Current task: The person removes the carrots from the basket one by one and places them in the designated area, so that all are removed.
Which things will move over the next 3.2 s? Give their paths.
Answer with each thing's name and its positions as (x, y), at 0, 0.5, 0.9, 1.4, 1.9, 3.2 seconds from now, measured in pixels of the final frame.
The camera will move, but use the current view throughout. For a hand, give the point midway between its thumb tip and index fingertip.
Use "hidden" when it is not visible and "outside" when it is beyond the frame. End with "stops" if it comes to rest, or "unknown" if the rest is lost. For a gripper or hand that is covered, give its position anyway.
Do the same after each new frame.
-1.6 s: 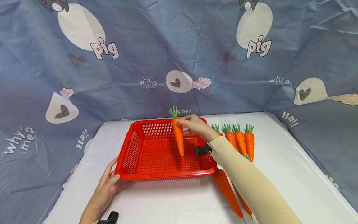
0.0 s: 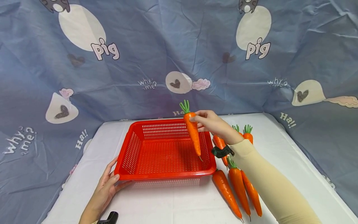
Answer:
orange toy carrot with green top: (192, 129) (205, 134) (218, 137) (236, 146) (253, 158) (262, 178)
right hand: (187, 119) (200, 121) (214, 125) (232, 134) (248, 145) (259, 167)

